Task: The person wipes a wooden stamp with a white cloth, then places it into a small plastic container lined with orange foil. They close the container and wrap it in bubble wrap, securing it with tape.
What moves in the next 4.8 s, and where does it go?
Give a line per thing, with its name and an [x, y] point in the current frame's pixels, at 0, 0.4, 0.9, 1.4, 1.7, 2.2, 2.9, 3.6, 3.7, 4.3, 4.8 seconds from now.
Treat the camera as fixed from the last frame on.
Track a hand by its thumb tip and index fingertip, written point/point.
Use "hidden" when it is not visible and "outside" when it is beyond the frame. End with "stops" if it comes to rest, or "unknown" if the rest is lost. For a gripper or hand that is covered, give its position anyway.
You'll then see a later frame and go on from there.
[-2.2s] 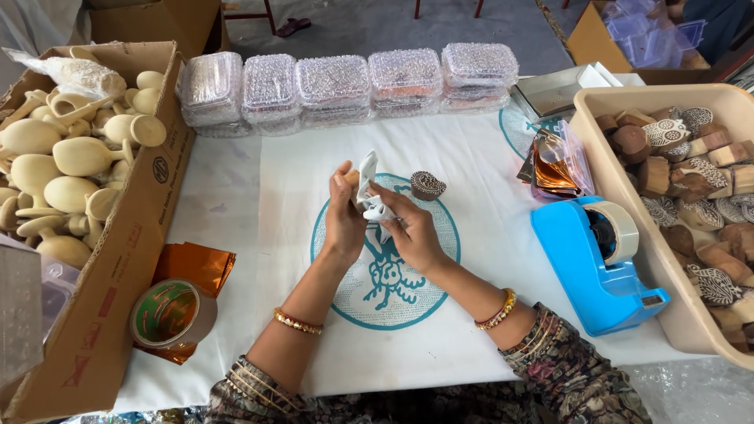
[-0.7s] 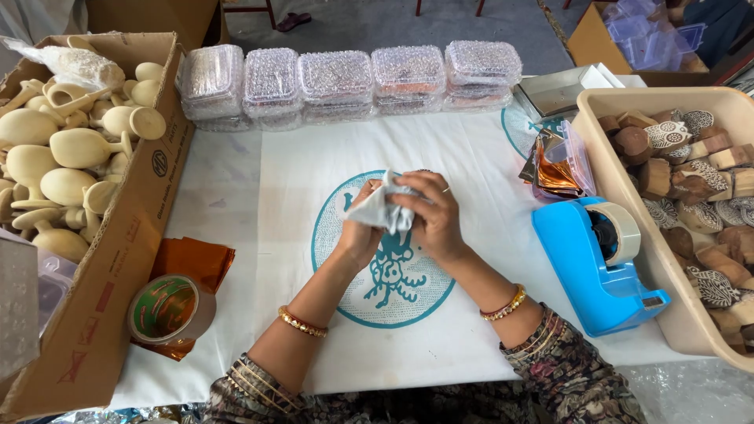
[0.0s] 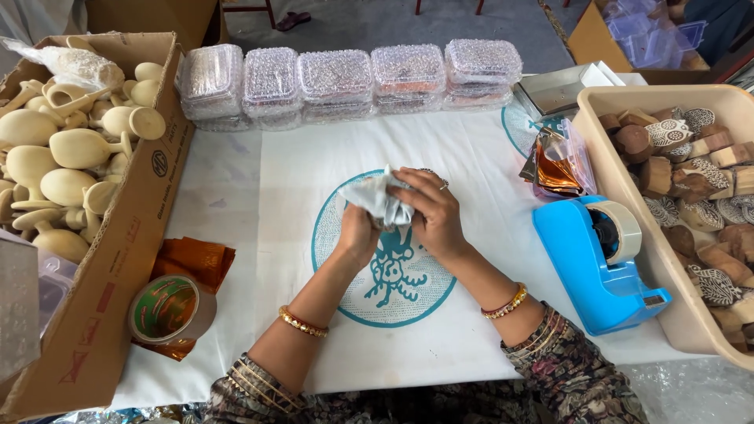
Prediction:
white cloth: [379, 200] [358, 230] [362, 221] [394, 172] [365, 199] [396, 181] [390, 176] [377, 212] [371, 220] [390, 201] [407, 195]
round wooden stamp with flower pattern: hidden [374, 189] [361, 192] [384, 201] [383, 201] [381, 200] [370, 194] [352, 180] [354, 181] [368, 192] [384, 192]
left hand: [365, 191]/[386, 184] [354, 177]/[374, 179] [344, 176]/[362, 175] [365, 174]/[377, 176] [346, 184]/[358, 176] [405, 206]/[391, 175] [389, 197]/[375, 172] [367, 182]/[347, 161] [367, 186]/[352, 164] [381, 202]/[373, 178] [392, 192]/[381, 170]
right hand: [404, 202]/[388, 191] [374, 234]/[357, 225] [386, 222]/[370, 214] [423, 187]/[412, 167] [383, 210]/[379, 189] [413, 192]/[406, 172] [401, 199]/[398, 185] [394, 218]/[389, 214] [380, 233]/[379, 226] [394, 206]/[377, 192] [410, 196]/[403, 175]

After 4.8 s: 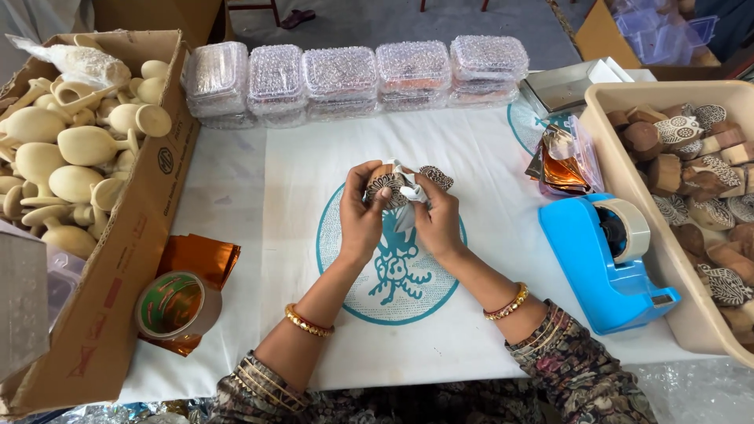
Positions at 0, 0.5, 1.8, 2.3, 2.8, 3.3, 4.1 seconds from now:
white cloth: [408, 192] [410, 191] [390, 191] [366, 227] [425, 165] [419, 189] [436, 176]
round wooden stamp with flower pattern: [384, 188] [383, 189] [361, 180] [347, 178] [342, 188] [338, 197] [338, 197]
dark teardrop-shaped wooden stamp: [435, 179] [435, 179] [435, 179] [435, 179] [412, 178] [390, 177] [378, 175]
left hand: [392, 188]/[381, 166] [395, 195]/[390, 177] [380, 182]/[361, 160] [344, 165]/[343, 157] [366, 187]/[373, 168] [393, 190]/[387, 154] [361, 169]/[371, 159]
right hand: [410, 192]/[404, 171] [412, 184]/[405, 161] [392, 197]/[391, 169] [379, 228]/[358, 221] [427, 191]/[414, 165] [413, 190]/[409, 171] [431, 186]/[426, 151]

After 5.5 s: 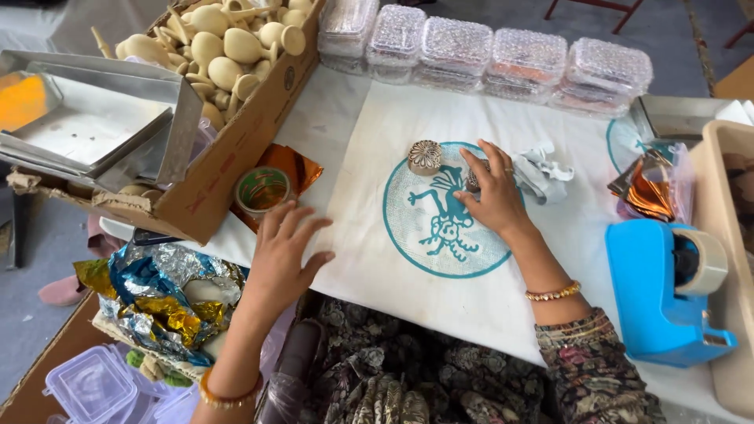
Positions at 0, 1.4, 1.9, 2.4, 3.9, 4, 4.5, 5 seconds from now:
dark teardrop-shaped wooden stamp: [474, 180] [477, 170] [477, 170] [477, 170] [480, 182] [491, 168] [489, 161] [489, 161]
small clear plastic container with hinged lid: [92, 386] [92, 386] [98, 381] hidden [452, 193] [456, 195] [470, 182] [458, 184]
left hand: [335, 255]/[329, 222] [119, 396]/[87, 377] [110, 373]/[65, 383] unknown
right hand: [457, 194]/[463, 151] [404, 295]/[372, 259] [398, 304]/[369, 266] [390, 323]/[378, 266] [482, 191]/[471, 165] [490, 180]/[484, 154] [576, 161]/[584, 141] [641, 173]/[646, 169]

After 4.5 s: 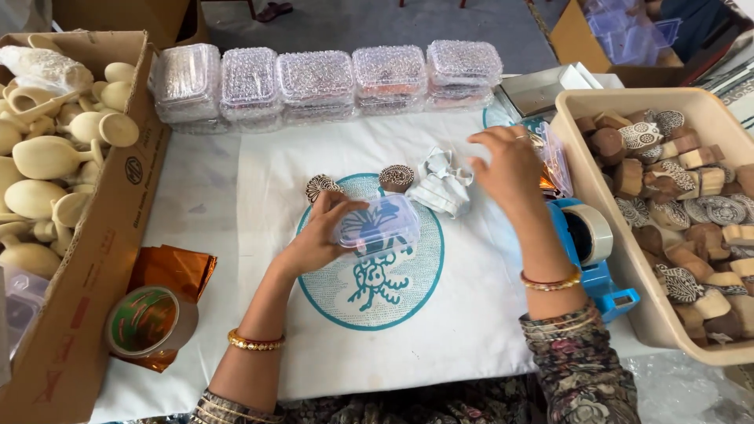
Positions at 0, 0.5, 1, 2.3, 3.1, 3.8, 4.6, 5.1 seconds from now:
small clear plastic container with hinged lid: [377, 226] [371, 226] [363, 227] [359, 226] [359, 213] [374, 219] stops
orange foil sheet with silver back: [547, 177] [533, 173] [519, 169] [355, 244] [358, 224] [365, 229] [371, 228] [372, 225]
left hand: [361, 255]/[367, 206] [346, 240]/[356, 206] [342, 236]/[351, 201] [335, 207]/[321, 190] [341, 238]/[343, 223] [362, 245]/[348, 233] [369, 252]/[355, 213] [368, 249]/[359, 217]
right hand: [470, 161]/[470, 141] [527, 151]/[529, 145] [537, 140]/[539, 136] [388, 223]/[401, 231] [375, 236]/[384, 234] [355, 276]/[374, 242] [379, 278]/[395, 244] [383, 274]/[392, 244]

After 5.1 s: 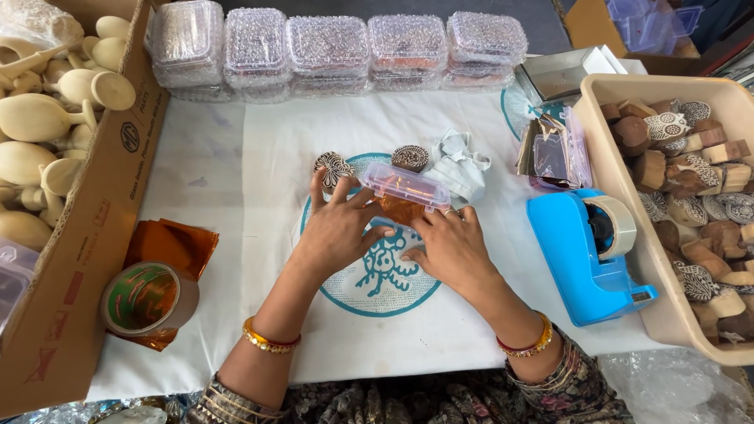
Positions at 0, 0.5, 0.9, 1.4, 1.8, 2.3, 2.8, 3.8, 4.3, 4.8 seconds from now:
left hand: [394, 232]/[385, 199] [394, 231]/[378, 202] [387, 214]/[373, 204] [381, 202]/[369, 202] [380, 212]/[371, 210] [377, 216]/[382, 200] [404, 240]/[394, 221] [390, 232]/[395, 213] [393, 237]/[398, 222] [399, 229]/[396, 219]
right hand: [405, 259]/[416, 228] [397, 263]/[409, 216] [397, 264]/[413, 227] [407, 249]/[416, 231] [419, 235]/[415, 206] [413, 239]/[415, 223] [424, 235]/[418, 214] [415, 246]/[404, 206] [465, 204]/[452, 208] [437, 220]/[419, 201]

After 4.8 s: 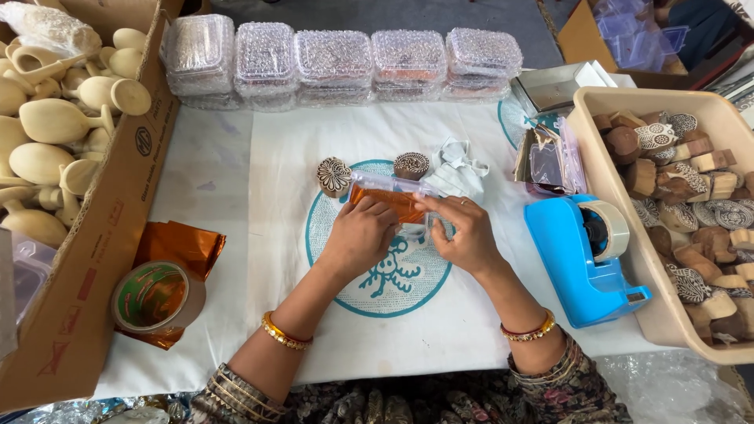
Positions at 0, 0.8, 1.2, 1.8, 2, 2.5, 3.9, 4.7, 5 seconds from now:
small clear plastic container with hinged lid: [391, 200] [398, 202] [397, 195] [393, 208] [395, 206] [409, 201] [391, 196] stops
left hand: [398, 230]/[395, 220] [379, 206]/[378, 184] [374, 205]/[362, 158] [369, 200]/[346, 166] [370, 210]/[356, 168] [386, 226]/[384, 205] [399, 227]/[370, 209] [403, 233]/[371, 222] [403, 242]/[386, 222]
right hand: [434, 221]/[417, 202] [424, 206]/[436, 195] [413, 214]/[434, 185] [418, 211]/[429, 194] [421, 211]/[432, 198] [422, 211]/[426, 209] [393, 252]/[408, 228] [393, 256]/[406, 221] [400, 248]/[410, 216]

